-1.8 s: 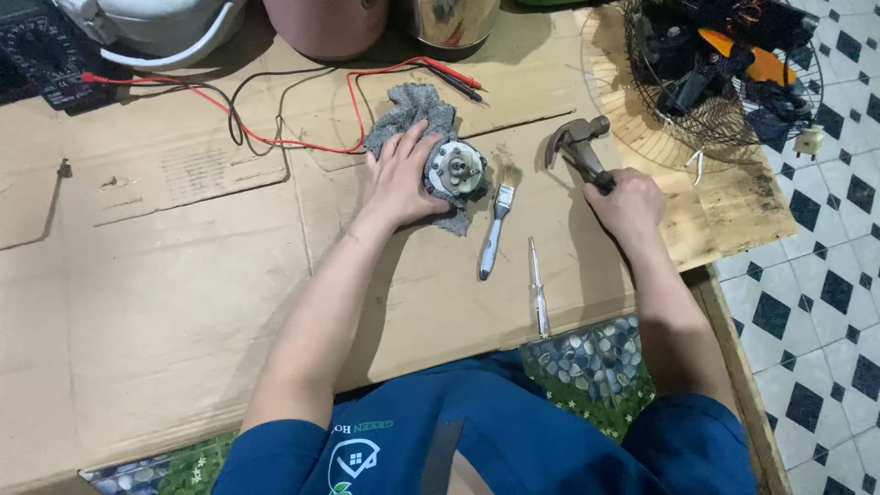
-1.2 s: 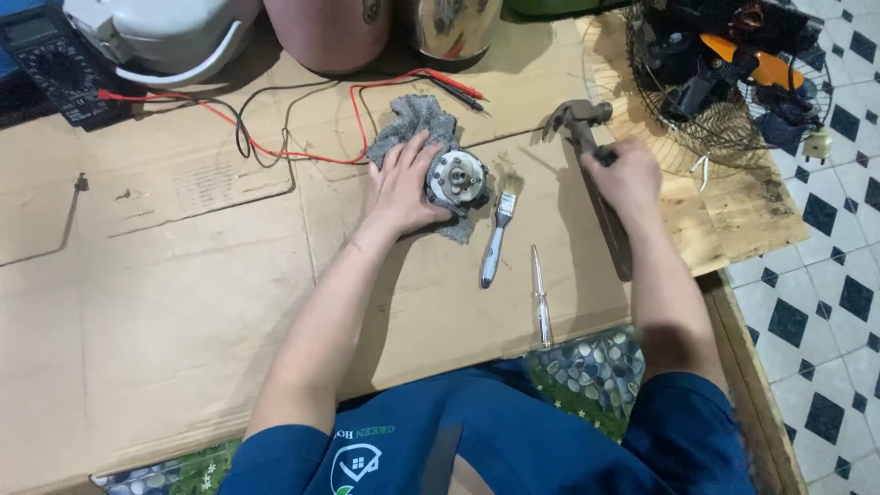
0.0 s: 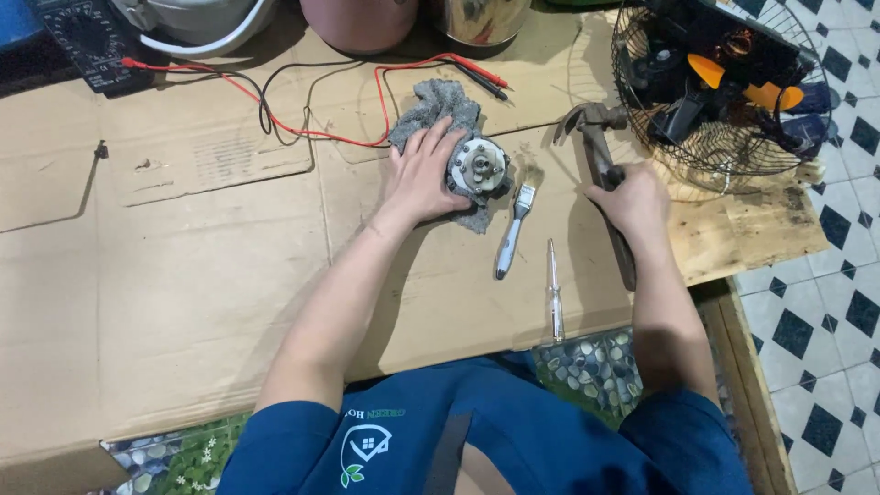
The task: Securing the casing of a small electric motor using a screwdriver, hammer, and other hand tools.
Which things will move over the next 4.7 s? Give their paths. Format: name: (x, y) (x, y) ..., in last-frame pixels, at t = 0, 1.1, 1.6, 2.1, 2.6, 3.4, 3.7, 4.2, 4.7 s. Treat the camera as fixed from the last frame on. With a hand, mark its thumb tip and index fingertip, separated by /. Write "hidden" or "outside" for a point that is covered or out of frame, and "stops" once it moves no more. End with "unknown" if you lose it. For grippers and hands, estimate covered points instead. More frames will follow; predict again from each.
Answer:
black-handled screwdriver: (608, 170) (576, 186) (533, 233) stops
small gray-handled paintbrush: (517, 220) (517, 220) (520, 218) (579, 161) (550, 191) (530, 151) (519, 160) (493, 122) (477, 108)
right hand: (588, 193)/(612, 178) (578, 209)/(592, 177) (516, 246)/(506, 244) (572, 164)/(577, 157) (547, 186)/(554, 194) (525, 139)/(529, 148) (514, 142)/(523, 154) (486, 107)/(485, 112) (472, 94)/(466, 96)

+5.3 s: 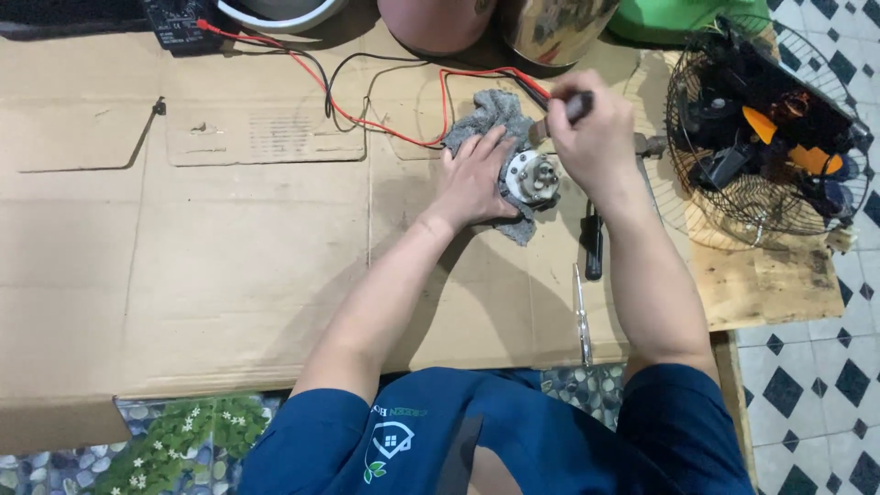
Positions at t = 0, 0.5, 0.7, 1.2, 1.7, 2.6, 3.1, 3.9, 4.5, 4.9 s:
small gray-handled paintbrush: (561, 115) (557, 135) (537, 196) (527, 176) (635, 198) (595, 194) (594, 182) (595, 162) (565, 169) (621, 197)
right hand: (557, 99)/(555, 95) (543, 130)/(544, 123) (520, 196)/(518, 192) (523, 182)/(523, 173) (637, 183)/(631, 183) (590, 180)/(589, 174) (594, 168)/(591, 167) (594, 145)/(592, 148) (548, 157)/(551, 155) (602, 189)/(597, 180)

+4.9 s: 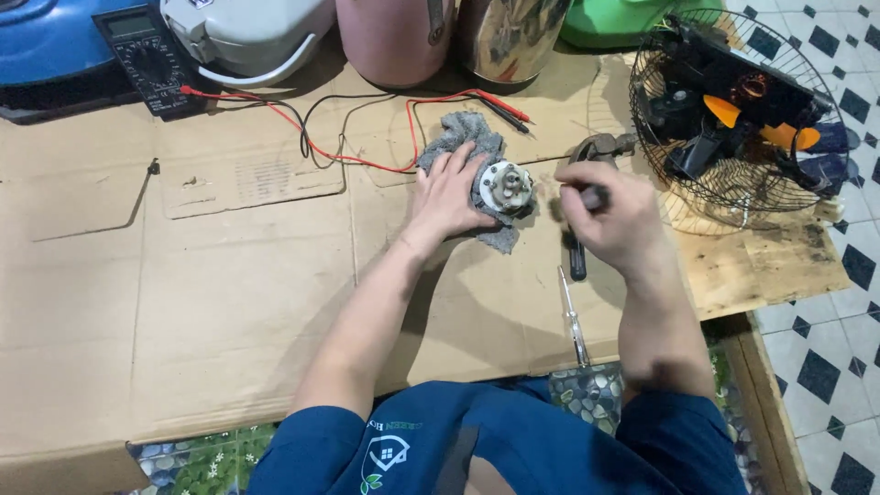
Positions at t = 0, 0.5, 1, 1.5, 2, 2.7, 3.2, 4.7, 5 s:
black-handled screwdriver: (575, 238) (575, 238) (575, 238) (574, 228) (572, 191) (571, 209) (576, 223) stops
small gray-handled paintbrush: (583, 194) (620, 185) (599, 208) (612, 224) stops
clear tester screwdriver: (572, 318) (572, 318) (572, 318) (572, 318) (572, 318) (572, 318) (583, 322) (567, 175) (573, 172)
right hand: (563, 188)/(557, 181) (617, 180)/(609, 174) (605, 247)/(586, 237) (567, 251)/(559, 239) (584, 187)/(611, 179) (577, 244)/(563, 240) (579, 309)/(558, 301) (533, 181)/(539, 178) (537, 192)/(534, 185)

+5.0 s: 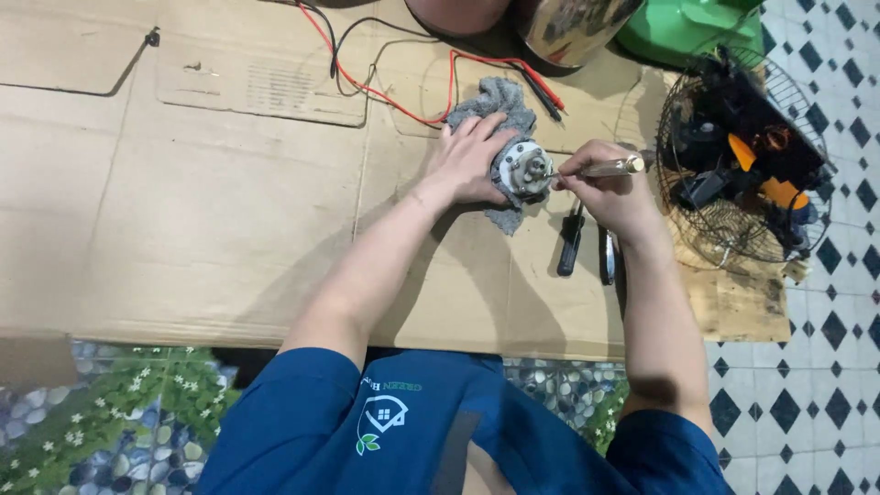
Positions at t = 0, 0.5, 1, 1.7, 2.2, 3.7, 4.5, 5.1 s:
clear tester screwdriver: (597, 169) (604, 139) (586, 137) (605, 127) (566, 149) (574, 157) (576, 151) (571, 148)
right hand: (556, 180)/(557, 172) (566, 145)/(568, 137) (562, 149)/(551, 143) (568, 145)/(568, 131) (543, 164)/(544, 155) (546, 169)/(548, 157) (545, 126)/(551, 115) (577, 110)/(580, 111)

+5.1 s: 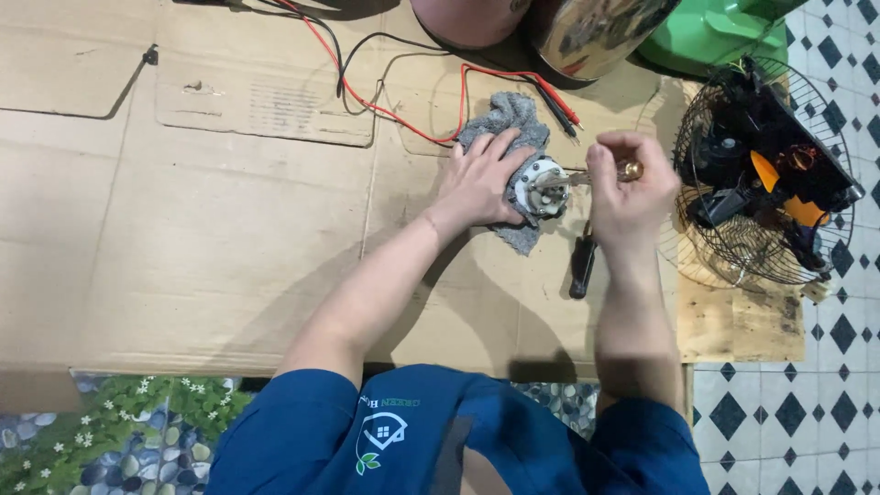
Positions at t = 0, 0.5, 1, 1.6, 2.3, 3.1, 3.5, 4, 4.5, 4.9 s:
clear tester screwdriver: (588, 176) (602, 180) (588, 190) (599, 187) (579, 194) (595, 178) (576, 181) (578, 182) (580, 178) (588, 180)
left hand: (517, 224)/(531, 155) (524, 219)/(528, 151) (529, 218)/(528, 148) (533, 218)/(535, 149) (535, 216)/(535, 148) (533, 216)/(534, 146) (534, 215)/(535, 145) (536, 215)/(535, 145) (535, 215)/(536, 144) (543, 215)/(540, 142)
right hand: (597, 140)/(601, 141) (605, 154)/(614, 177) (570, 169)/(587, 182) (586, 188)/(583, 182) (569, 204)/(577, 202) (578, 169)/(594, 180) (584, 186)/(583, 188) (586, 176)/(585, 192) (591, 179)/(590, 190) (608, 179)/(614, 187)

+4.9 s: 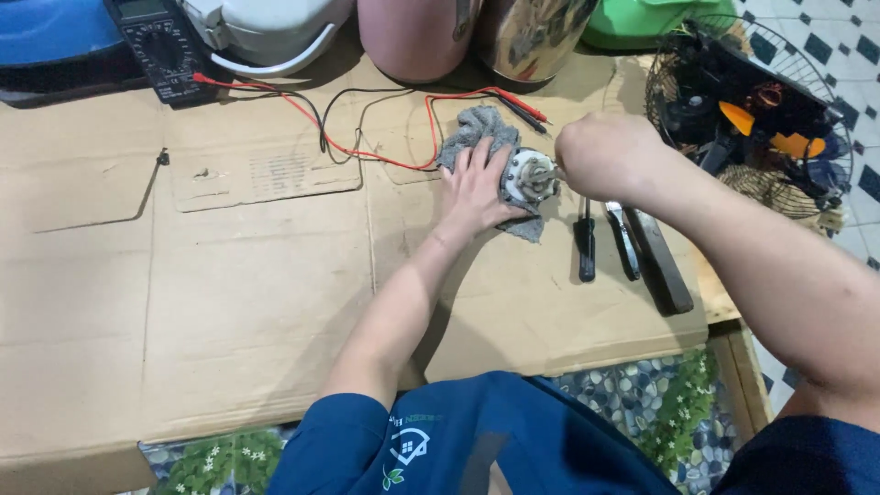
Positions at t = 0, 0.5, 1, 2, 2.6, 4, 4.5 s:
clear tester screwdriver: (555, 170) (557, 175) (538, 181) (574, 197) (563, 196) (564, 195) (580, 176)
right hand: (571, 165)/(581, 171) (566, 166)/(577, 178) (564, 171)/(577, 187) (598, 198)/(601, 205) (581, 203)/(582, 206) (584, 199)/(588, 206) (611, 176)/(606, 185)

